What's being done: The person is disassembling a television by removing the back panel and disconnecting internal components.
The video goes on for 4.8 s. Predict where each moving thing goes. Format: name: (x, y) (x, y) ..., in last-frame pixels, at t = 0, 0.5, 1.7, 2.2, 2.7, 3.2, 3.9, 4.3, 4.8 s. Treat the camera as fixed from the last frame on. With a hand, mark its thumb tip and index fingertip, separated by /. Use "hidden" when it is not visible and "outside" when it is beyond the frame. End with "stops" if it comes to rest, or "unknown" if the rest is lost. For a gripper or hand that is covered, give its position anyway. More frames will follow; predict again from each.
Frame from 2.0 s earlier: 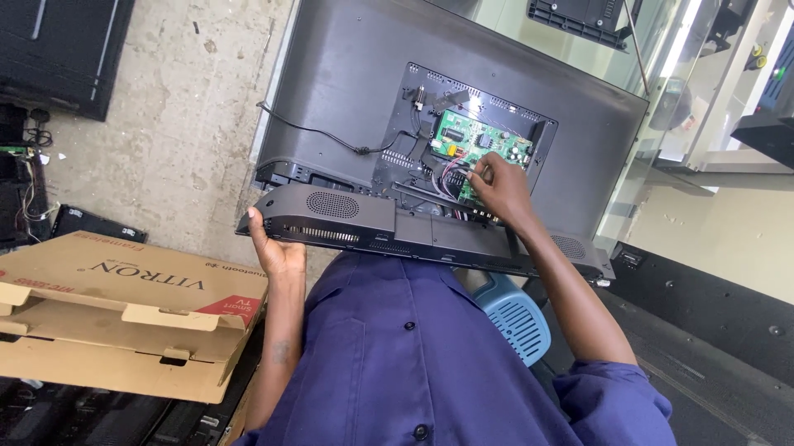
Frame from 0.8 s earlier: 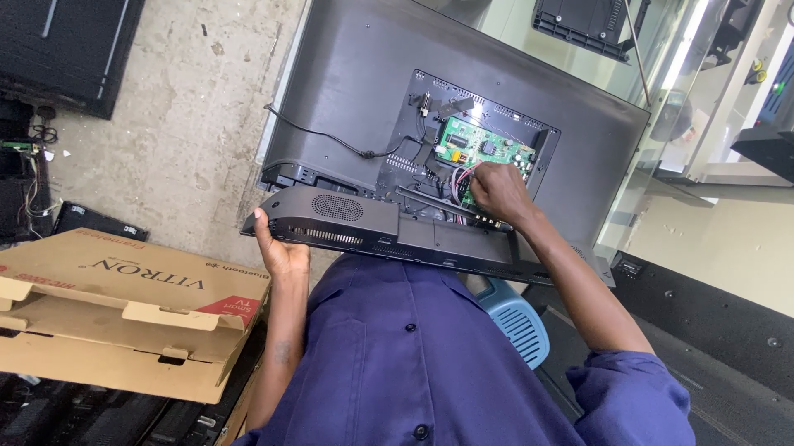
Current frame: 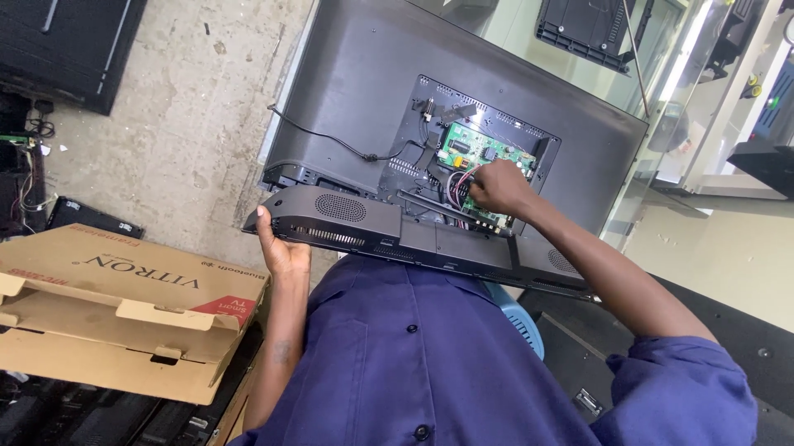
left hand: (260, 201)/(271, 195) (264, 207)/(273, 201) (265, 204)/(274, 197) (266, 206)/(275, 199) (266, 205)/(276, 199) (270, 205)/(277, 199) (263, 187)/(271, 183) (253, 180)/(268, 176) (247, 181)/(263, 170)
right hand: (475, 188)/(489, 197) (475, 188)/(488, 200) (483, 183)/(479, 180) (481, 186)/(485, 186) (481, 186)/(490, 201) (479, 190)/(487, 202) (490, 287)/(504, 240) (509, 295)/(507, 250) (515, 282)/(511, 238)

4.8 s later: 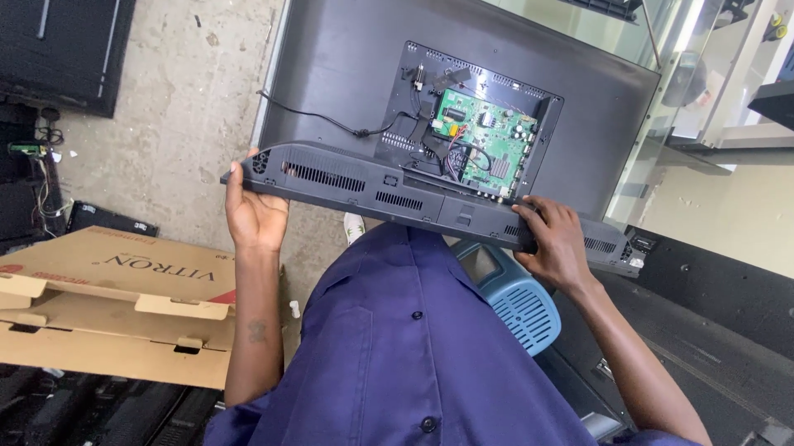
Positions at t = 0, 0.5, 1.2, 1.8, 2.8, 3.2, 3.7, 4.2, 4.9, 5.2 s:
long dark grey speaker cover panel: (434, 208) (440, 206) (448, 211) (447, 205) (462, 210) stops
bundle of red, white and grey wires: (453, 160) (453, 160) (453, 160) (453, 160) hidden hidden (448, 185) (452, 188) stops
left hand: (234, 164)/(250, 153) (245, 167)/(255, 148) (239, 182)/(257, 172) (286, 158)/(277, 137) (484, 156)/(468, 163) (473, 161)/(463, 163) (475, 163)/(466, 166) (478, 162)/(469, 166) (473, 163)/(468, 170) (475, 165)/(469, 174)
right hand: (520, 252)/(512, 207) (510, 253)/(509, 209) (507, 253)/(511, 216) (498, 167)/(494, 165) (495, 164)/(499, 159) (512, 149)/(515, 149) (500, 160)/(508, 161) stops

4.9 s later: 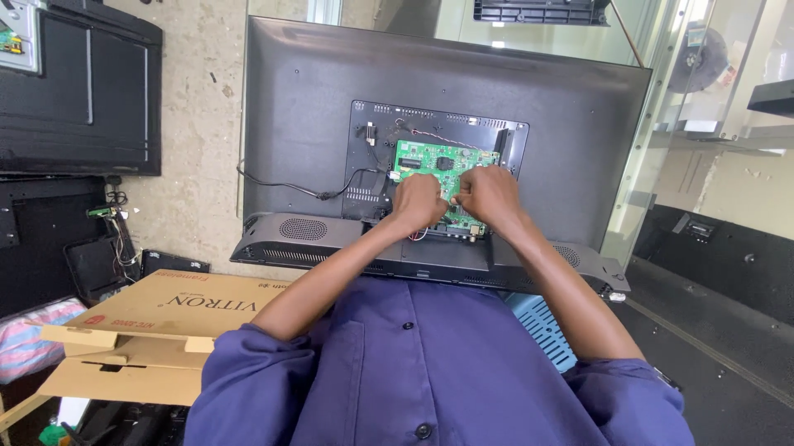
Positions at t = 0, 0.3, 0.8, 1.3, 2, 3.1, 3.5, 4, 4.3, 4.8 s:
long screwdriver with yellow and black handle: (627, 30) (627, 30) (627, 30) (627, 30) (627, 30) (607, 10) (557, 57) (550, 48) (544, 60) (525, 82)
bundle of red, white and grey wires: (419, 232) (419, 230) (418, 227) (404, 214) stops
left hand: (435, 203)/(430, 210) (438, 204)/(431, 214) (441, 189)/(437, 197) (396, 191)/(402, 179) (395, 216)/(398, 216) (385, 229)/(384, 229) (400, 267)/(389, 241) (379, 279)/(397, 241) stops
right hand: (461, 196)/(465, 201) (461, 194)/(465, 201) (463, 195)/(465, 200) (458, 197)/(464, 200) (457, 201)/(457, 196) (616, 48)/(596, 50) (525, 132)/(521, 126) (570, 151)/(563, 156) (585, 167)/(576, 175) (574, 173)/(578, 167)

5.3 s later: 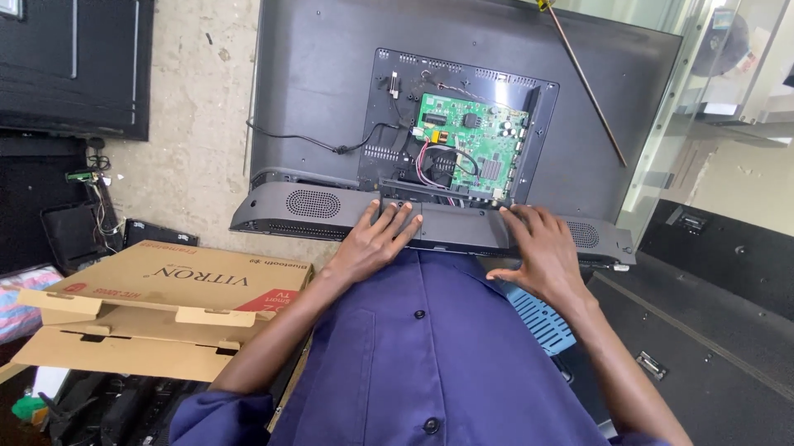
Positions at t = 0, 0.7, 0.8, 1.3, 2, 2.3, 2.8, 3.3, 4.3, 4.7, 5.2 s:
long dark grey speaker cover panel: (432, 227) (417, 243) (416, 244) (422, 261) (420, 256) (424, 250) (418, 250) stops
bundle of red, white and grey wires: (424, 167) (424, 167) (424, 167) (424, 167) (424, 167) (424, 167) (429, 192) (427, 193) (420, 203) (424, 201) (427, 199)
left hand: (396, 233)/(417, 219) (393, 257)/(407, 243) (393, 259)/(407, 245) (382, 289)/(380, 274) (393, 259)/(380, 243) (398, 257)/(385, 241) (396, 255)/(384, 237) stops
right hand: (489, 278)/(500, 213) (485, 270)/(489, 233) (482, 268)/(490, 235) (493, 268)/(489, 248) (466, 277)/(480, 250) (441, 238)/(442, 233) (449, 222)/(450, 226) (443, 226)/(445, 227) (445, 235)/(443, 221) (441, 232)/(447, 219) (439, 230)/(445, 218)

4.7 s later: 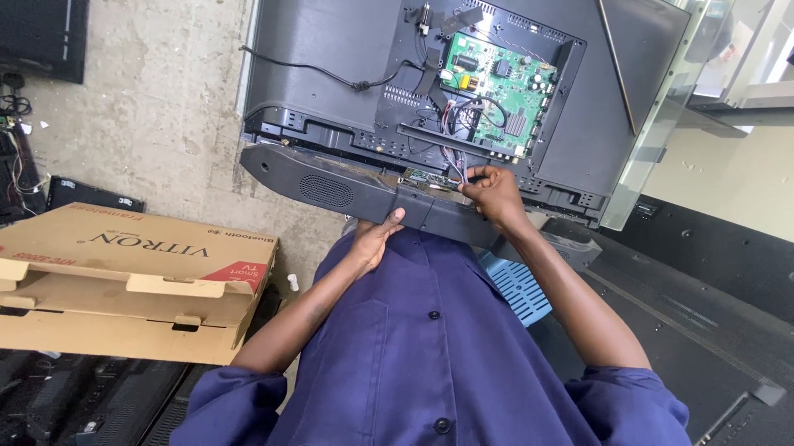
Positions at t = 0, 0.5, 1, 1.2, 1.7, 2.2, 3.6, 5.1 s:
long dark grey speaker cover panel: (426, 211) (428, 210) (427, 208) (427, 208) (426, 209) (428, 213) (426, 232) (438, 229)
bundle of red, white and grey wires: (452, 151) (453, 150) (453, 149) (452, 149) (455, 150) (458, 153) (458, 154) (480, 158)
left hand: (404, 212)/(388, 194) (405, 211)/(390, 194) (405, 211)/(390, 193) (406, 211)/(390, 193) (405, 211)/(390, 195) (405, 214)/(390, 198) (405, 230)/(392, 212) (414, 223)/(400, 203)
right hand: (461, 189)/(465, 176) (456, 187)/(462, 176) (456, 189)/(457, 178) (453, 185)/(454, 177) (461, 180)/(463, 174) (469, 181)/(476, 178) (455, 186)/(454, 171) (457, 125)/(472, 125)

